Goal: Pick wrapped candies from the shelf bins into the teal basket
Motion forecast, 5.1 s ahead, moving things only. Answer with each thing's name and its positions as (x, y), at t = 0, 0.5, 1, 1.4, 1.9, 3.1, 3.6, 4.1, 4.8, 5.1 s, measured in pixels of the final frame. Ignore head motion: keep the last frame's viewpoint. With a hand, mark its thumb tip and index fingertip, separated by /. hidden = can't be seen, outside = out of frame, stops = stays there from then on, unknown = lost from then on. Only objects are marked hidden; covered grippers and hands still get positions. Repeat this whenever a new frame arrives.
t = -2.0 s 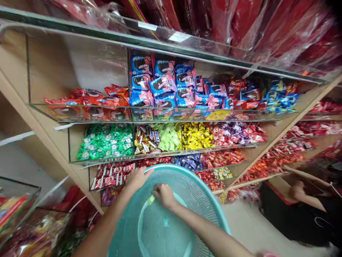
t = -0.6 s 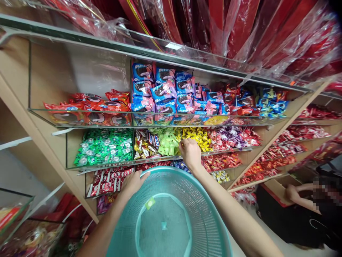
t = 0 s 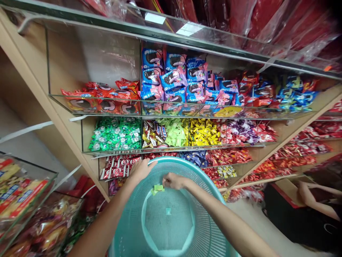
teal plastic basket: (169, 211) (168, 213) (170, 215) (170, 216) (170, 210) (169, 207) (172, 210) (174, 208) stops
light green wrapped candy: (154, 191) (155, 193) (155, 195) (154, 195) (154, 194) (154, 195) (157, 197) stops
light green wrapped candy: hidden hidden hidden hidden hidden (180, 143) (167, 185) (165, 189) (164, 187) (163, 186)
right hand: (168, 186)/(164, 189) (159, 180)/(159, 183) (159, 190)/(161, 193) (160, 193)/(161, 194) (159, 193)/(162, 193) (178, 141)/(183, 146) (169, 190)/(171, 188) (163, 183)/(168, 182) (174, 134)/(175, 138) (174, 132)/(174, 136)

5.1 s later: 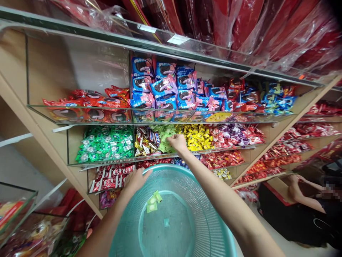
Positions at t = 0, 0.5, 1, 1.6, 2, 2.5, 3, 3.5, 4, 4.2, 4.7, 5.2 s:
teal plastic basket: (169, 217) (169, 220) (169, 223) (169, 222) (170, 220) (169, 223) (169, 222) (171, 224) (171, 221) (172, 219) (172, 218) (170, 220)
light green wrapped candy: (169, 140) (172, 154) (156, 199) (155, 199) hidden hidden hidden hidden hidden hidden hidden hidden
light green wrapped candy: hidden hidden hidden hidden hidden (170, 142) (173, 160) (155, 200) (155, 201) hidden hidden hidden
right hand: (168, 139)/(168, 143) (175, 151)/(175, 155) (155, 196)/(160, 198) (170, 166)/(171, 170) (167, 141)/(172, 136) (169, 139)/(173, 138) (173, 164)/(176, 161) (159, 204)/(160, 200) (158, 193)/(158, 183) (166, 158)/(165, 155) (166, 134)/(167, 139) (170, 132)/(170, 137)

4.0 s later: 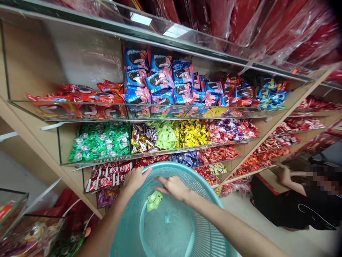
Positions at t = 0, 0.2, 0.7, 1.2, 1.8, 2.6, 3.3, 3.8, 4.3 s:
light green wrapped candy: hidden hidden hidden (164, 130) (153, 191) hidden hidden hidden hidden
light green wrapped candy: hidden hidden hidden hidden hidden hidden (173, 142) (158, 190) (159, 194)
right hand: (156, 190)/(156, 180) (163, 155)/(162, 151) (163, 130)/(164, 135) (167, 128)/(167, 133) (158, 187)/(160, 192) (174, 143)/(173, 141) (173, 144)/(172, 143) (162, 195)/(164, 196) (162, 199)/(164, 200)

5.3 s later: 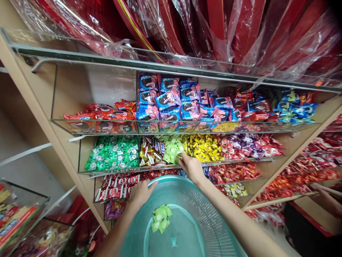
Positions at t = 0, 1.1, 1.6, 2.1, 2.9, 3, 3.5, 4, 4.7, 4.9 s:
teal plastic basket: (176, 226) (177, 228) (175, 236) (174, 239) (176, 234) (175, 234) (174, 231) (174, 236) (173, 239) (174, 239)
light green wrapped candy: (180, 156) (177, 148) (163, 194) (162, 211) hidden hidden hidden hidden hidden hidden
light green wrapped candy: hidden hidden hidden hidden hidden hidden (176, 153) (168, 183) (163, 210) (163, 211)
right hand: (178, 159)/(178, 157) (179, 151)/(179, 151) (169, 192)/(169, 199) (166, 208)/(169, 214) (183, 156)/(182, 154) (181, 157)/(179, 155) (179, 156)/(178, 155) (167, 177)/(167, 181) (164, 208)/(167, 210) (166, 209)/(167, 210)

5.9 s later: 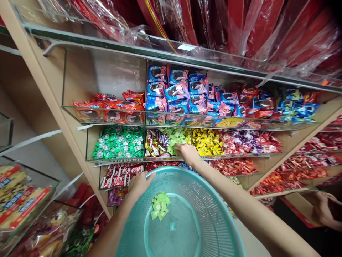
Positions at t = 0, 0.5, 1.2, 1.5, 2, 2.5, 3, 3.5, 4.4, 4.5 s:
teal plastic basket: (176, 219) (175, 218) (176, 221) (175, 222) (174, 223) (179, 222) (188, 225) (184, 219) (191, 209) (192, 209)
light green wrapped candy: hidden (176, 147) (180, 158) (159, 196) (161, 197) hidden hidden hidden hidden hidden
left hand: (155, 173)/(148, 176) (153, 173)/(148, 176) (155, 171)/(149, 176) (156, 172)/(150, 176) (156, 173)/(149, 176) (162, 176)/(155, 180) (168, 182)/(161, 184) (165, 179)/(159, 182) (167, 172)/(160, 175) (167, 171)/(160, 175)
right hand: (177, 150)/(177, 149) (178, 148)/(179, 148) (181, 159)/(178, 159) (166, 196)/(165, 200) (168, 201)/(168, 203) (179, 189)/(180, 195) (184, 194)/(185, 201) (182, 187)/(182, 196) (187, 146)/(185, 146) (187, 145)/(185, 146)

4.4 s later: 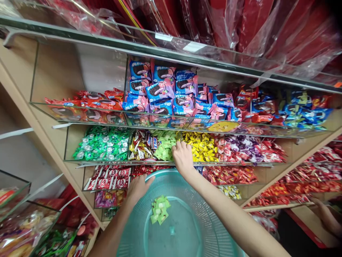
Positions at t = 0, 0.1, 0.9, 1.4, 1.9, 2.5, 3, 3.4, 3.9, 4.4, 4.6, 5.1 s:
light green wrapped candy: hidden hidden (174, 149) (172, 155) (161, 196) hidden hidden hidden hidden hidden hidden hidden
light green wrapped candy: hidden hidden hidden hidden hidden hidden hidden (167, 145) (162, 195) (161, 195) hidden hidden
right hand: (175, 151)/(174, 151) (176, 150)/(174, 151) (176, 150)/(175, 151) (173, 158)/(170, 156) (166, 195)/(169, 198) (170, 175)/(169, 177) (164, 151)/(167, 153) (167, 147)/(168, 149) (165, 194)/(168, 198) (165, 194)/(169, 196) (168, 188)/(171, 191) (167, 156)/(170, 157)

